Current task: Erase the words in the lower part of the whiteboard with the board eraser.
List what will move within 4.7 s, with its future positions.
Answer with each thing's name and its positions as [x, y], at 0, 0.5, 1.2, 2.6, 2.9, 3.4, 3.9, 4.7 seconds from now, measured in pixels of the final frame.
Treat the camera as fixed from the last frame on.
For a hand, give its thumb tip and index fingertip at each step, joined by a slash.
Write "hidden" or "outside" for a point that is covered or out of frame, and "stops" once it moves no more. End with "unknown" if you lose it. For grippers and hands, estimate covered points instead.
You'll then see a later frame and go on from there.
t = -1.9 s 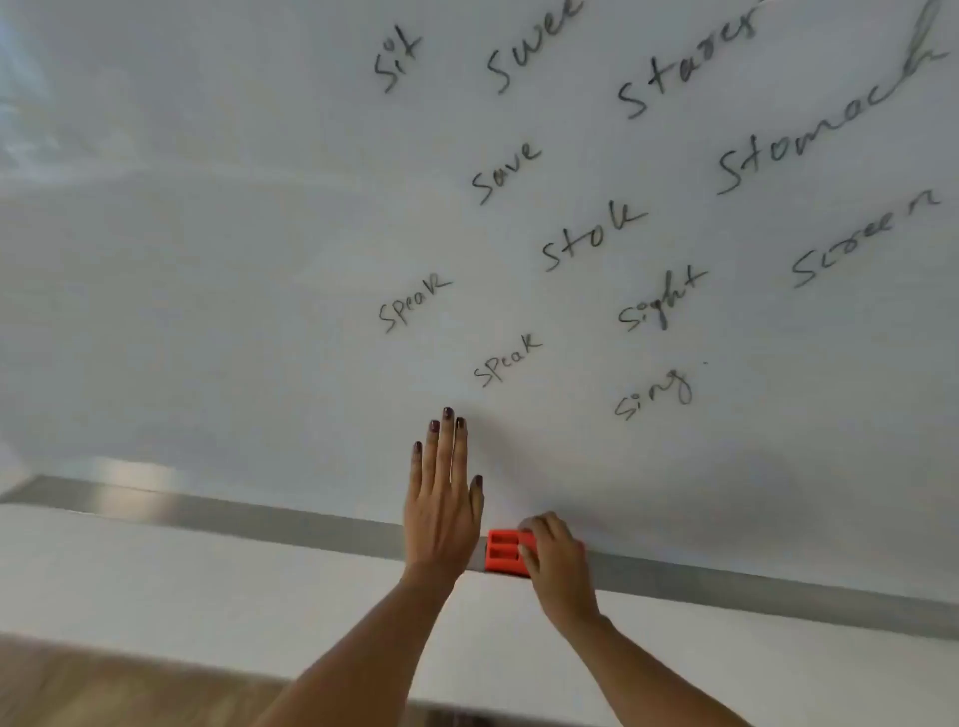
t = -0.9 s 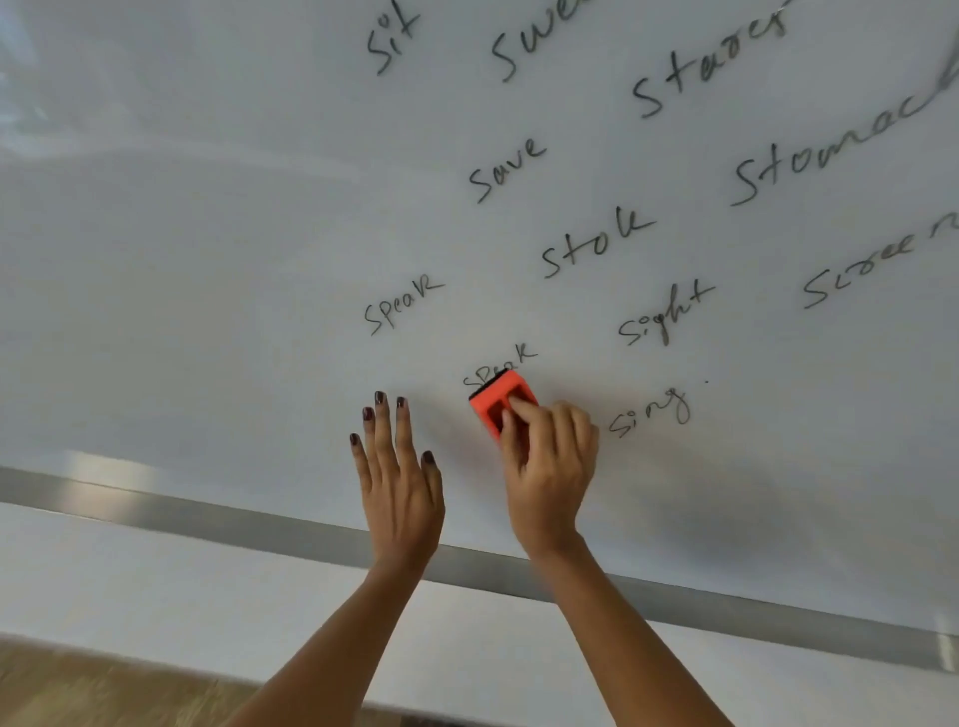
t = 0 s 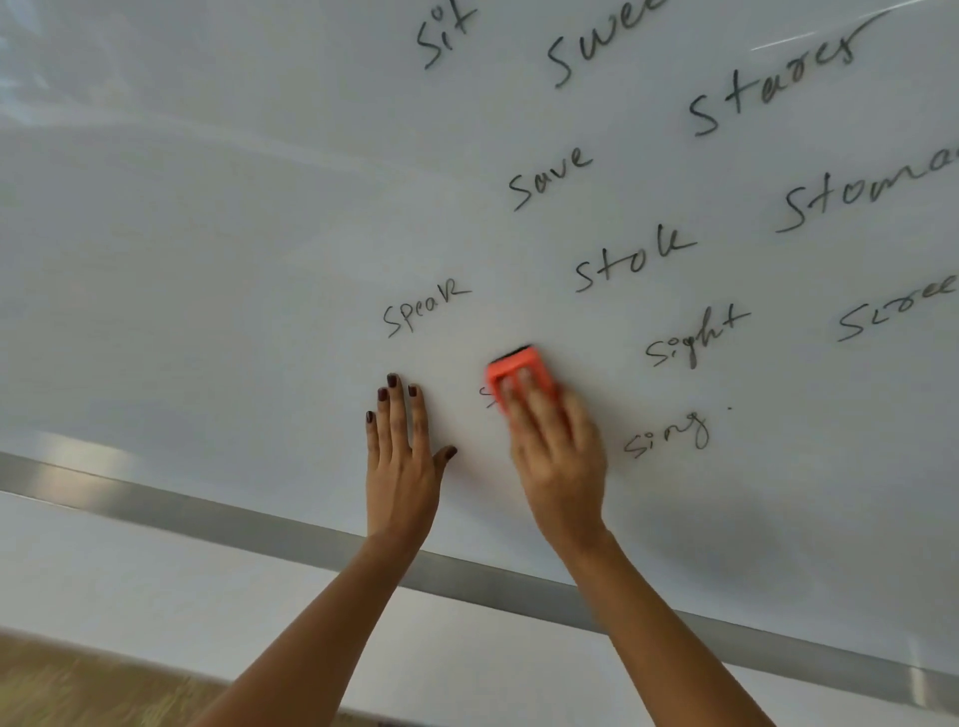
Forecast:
orange-red board eraser: [529, 394] [494, 421] [496, 379] [423, 304] [485, 319] [675, 279] [642, 288] [575, 347]
left hand: [447, 445]/[401, 389] [446, 441]/[402, 391] [362, 366]/[313, 318] [352, 358]/[312, 309] [353, 361]/[312, 307] [431, 291]/[385, 233] [431, 292]/[385, 237] [426, 297]/[383, 241]
right hand: [525, 414]/[516, 379] [504, 436]/[481, 404] [493, 398]/[486, 359] [430, 332]/[412, 287] [478, 344]/[477, 298] [636, 297]/[676, 253] [603, 303]/[640, 259] [575, 374]/[564, 331]

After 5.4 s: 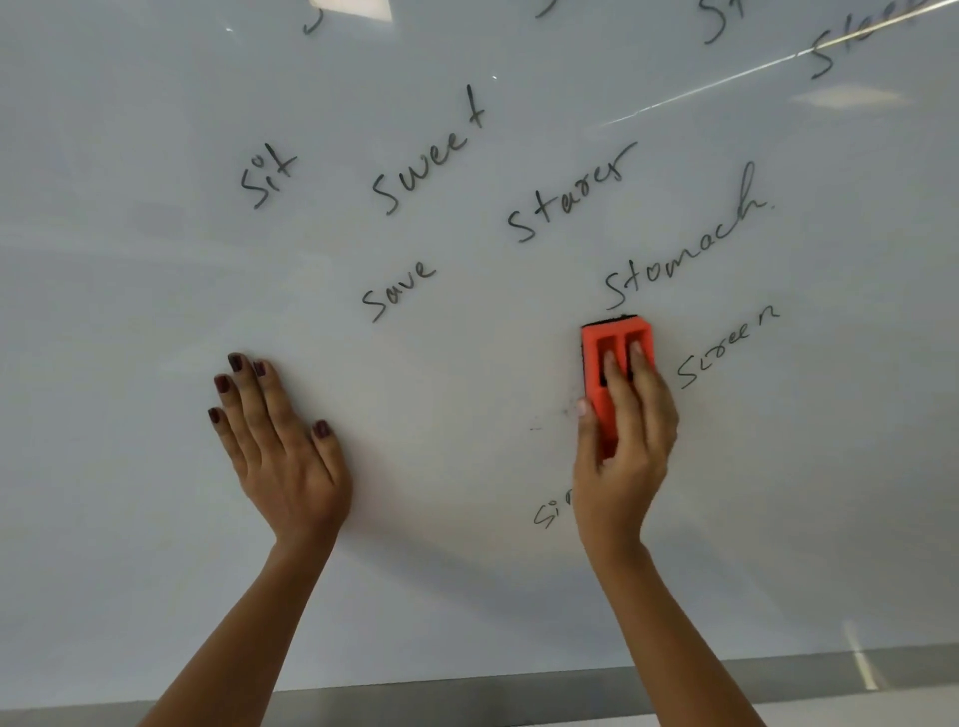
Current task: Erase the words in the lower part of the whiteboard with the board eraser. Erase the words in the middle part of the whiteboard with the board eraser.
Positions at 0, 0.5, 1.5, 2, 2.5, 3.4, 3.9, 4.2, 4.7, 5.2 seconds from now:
orange-red board eraser: [619, 382] [521, 408] [603, 438] [608, 484] [631, 480] [740, 388] [643, 415] [751, 368] [781, 295] [631, 299]
left hand: [301, 417]/[243, 368] [301, 416]/[243, 367] [335, 432]/[277, 383] [418, 450]/[391, 398] [420, 450]/[385, 399] [509, 402]/[486, 339] [506, 402]/[487, 344] [506, 402]/[485, 345] [511, 394]/[487, 331] [511, 358]/[493, 290]
right hand: [589, 397]/[612, 361] [518, 434]/[511, 392] [599, 462]/[596, 424] [596, 505]/[604, 466] [606, 497]/[625, 462] [718, 402]/[738, 363] [632, 438]/[632, 396] [718, 380]/[751, 343] [752, 306]/[792, 263] [633, 322]/[621, 278]

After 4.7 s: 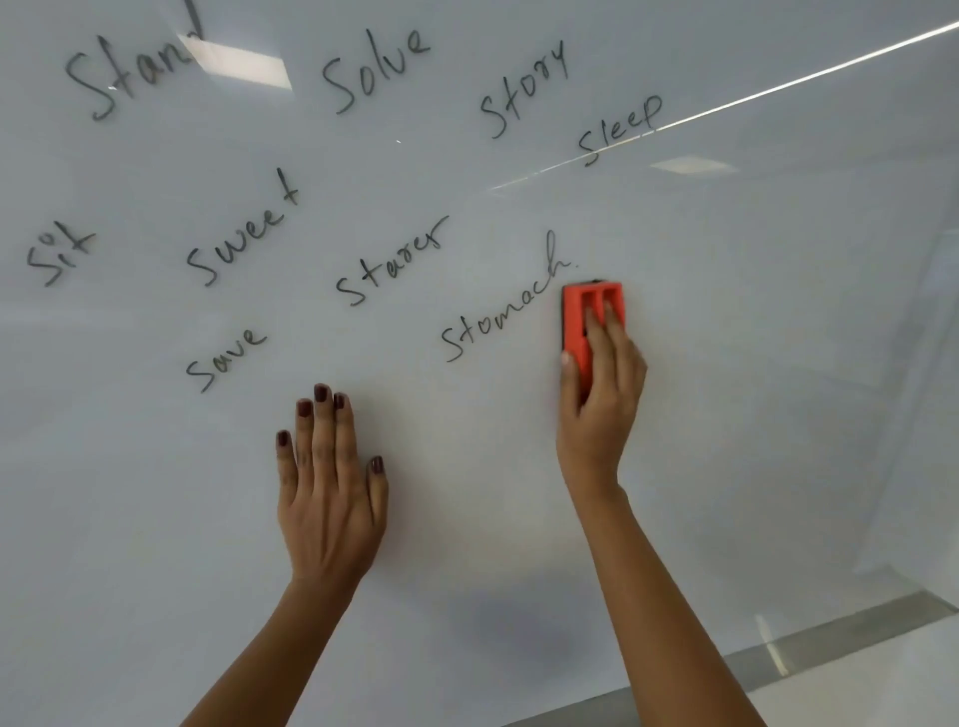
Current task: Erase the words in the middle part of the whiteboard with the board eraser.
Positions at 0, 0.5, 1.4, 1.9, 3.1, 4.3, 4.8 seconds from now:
orange-red board eraser: [593, 339] [463, 351] [542, 329] [493, 304] [394, 299] [218, 394] [315, 237]
left hand: [364, 451]/[325, 393] [360, 415]/[332, 352] [360, 418]/[333, 358] [285, 425]/[250, 364] [119, 397]/[20, 341] [113, 404]/[28, 347] [114, 408]/[33, 348]
right hand: [573, 349]/[597, 312] [467, 372]/[452, 333] [522, 344]/[539, 300] [474, 320]/[486, 274] [380, 320]/[380, 273] [233, 422]/[187, 380] [288, 271]/[294, 204]

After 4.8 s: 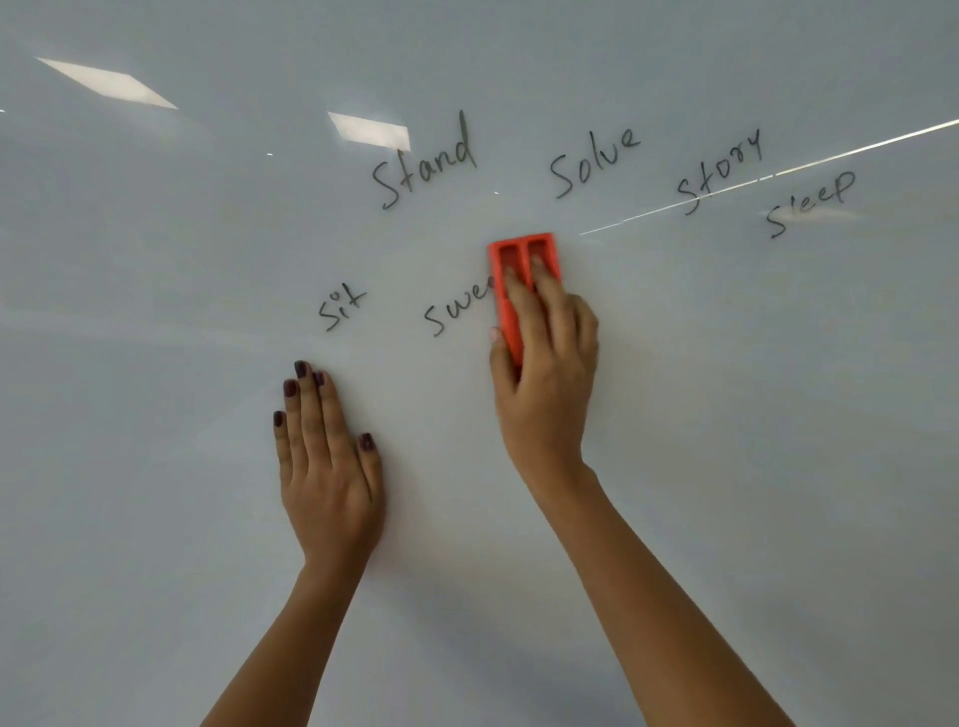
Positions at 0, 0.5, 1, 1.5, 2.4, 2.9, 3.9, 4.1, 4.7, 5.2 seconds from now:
orange-red board eraser: [529, 300] [494, 312] [449, 329] [336, 330] [540, 233] [562, 250] [572, 198] [645, 185] [453, 156] [498, 134]
left hand: [347, 431]/[305, 378] [347, 431]/[307, 377] [264, 399]/[210, 344] [268, 399]/[210, 349] [271, 352]/[212, 289] [286, 337]/[232, 271] [286, 343]/[232, 275] [284, 341]/[234, 274] [285, 341]/[233, 278] [286, 341]/[238, 281]
right hand: [502, 327]/[518, 272] [473, 347]/[479, 291] [442, 363]/[437, 309] [347, 364]/[323, 308] [513, 271]/[530, 207] [536, 280]/[551, 218] [557, 232]/[565, 166] [613, 211]/[642, 149] [439, 200]/[436, 125] [472, 171]/[489, 91]

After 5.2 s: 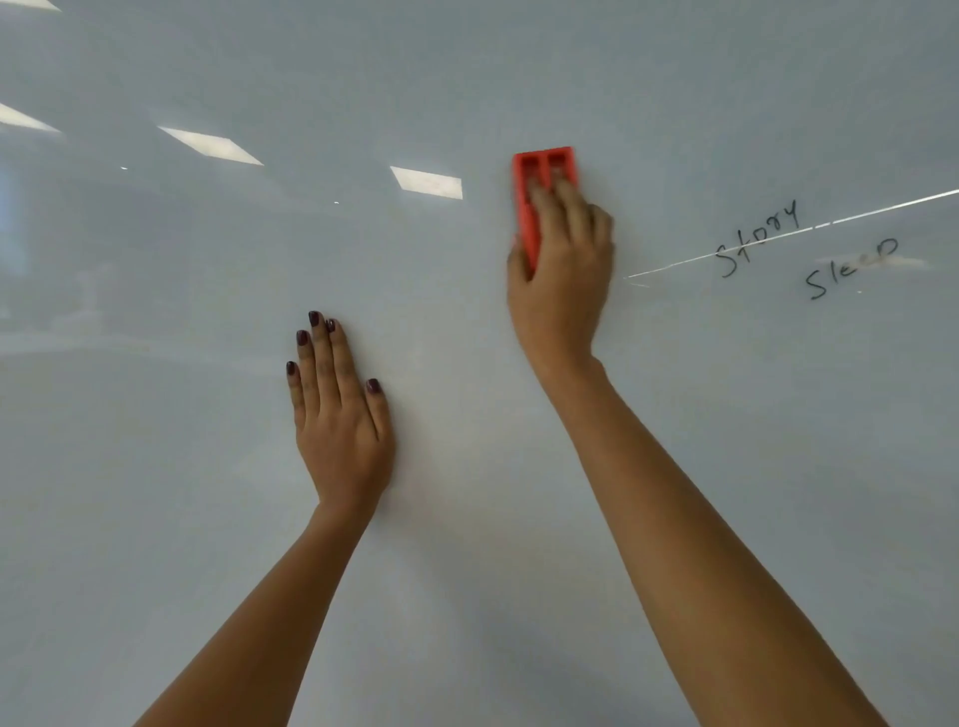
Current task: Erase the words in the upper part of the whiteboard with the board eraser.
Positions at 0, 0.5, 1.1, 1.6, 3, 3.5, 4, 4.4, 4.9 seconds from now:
orange-red board eraser: [548, 210] [576, 319] [777, 349] [932, 266] [846, 245] [850, 260] [504, 300] [727, 350] [499, 514]
left hand: [356, 380]/[322, 328] [389, 378]/[344, 326] [577, 357]/[556, 296] [585, 361]/[564, 303] [582, 368]/[565, 309] [486, 378]/[464, 319] [405, 415]/[382, 353] [402, 418]/[383, 356] [395, 426]/[386, 367]
right hand: [524, 240]/[543, 175] [553, 348]/[564, 297] [750, 371]/[773, 321] [898, 288]/[947, 234] [804, 275]/[839, 221] [816, 276]/[861, 227] [501, 342]/[493, 289] [696, 369]/[728, 329] [495, 533]/[463, 501]

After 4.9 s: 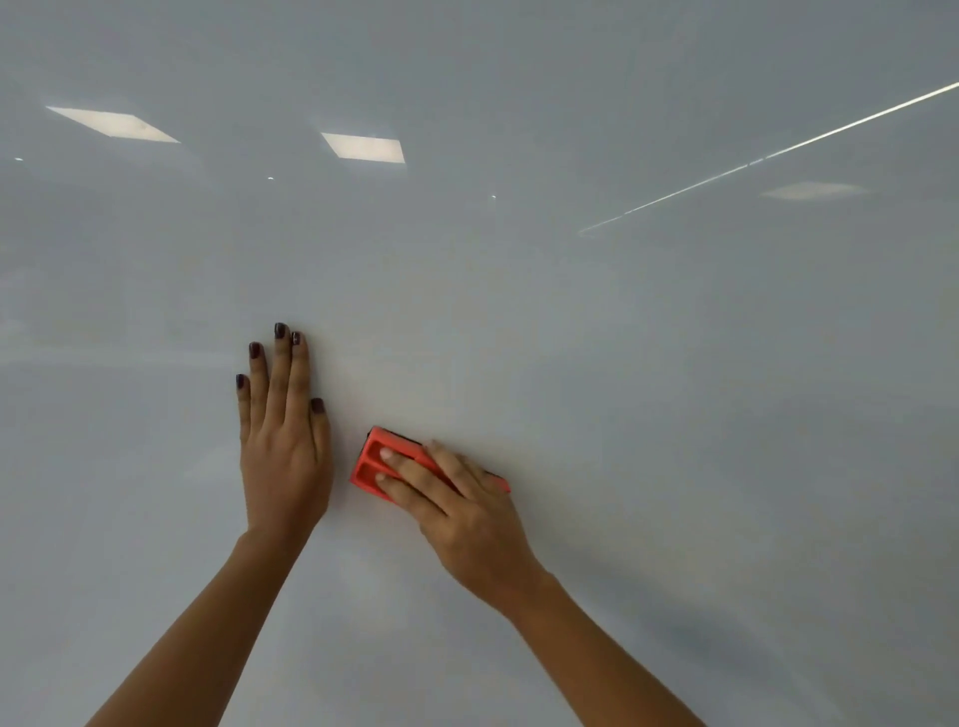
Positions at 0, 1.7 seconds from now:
orange-red board eraser: [424, 475] outside
left hand: [303, 401]/[285, 341] [350, 622]/[336, 558]
right hand: [423, 495]/[384, 467] outside

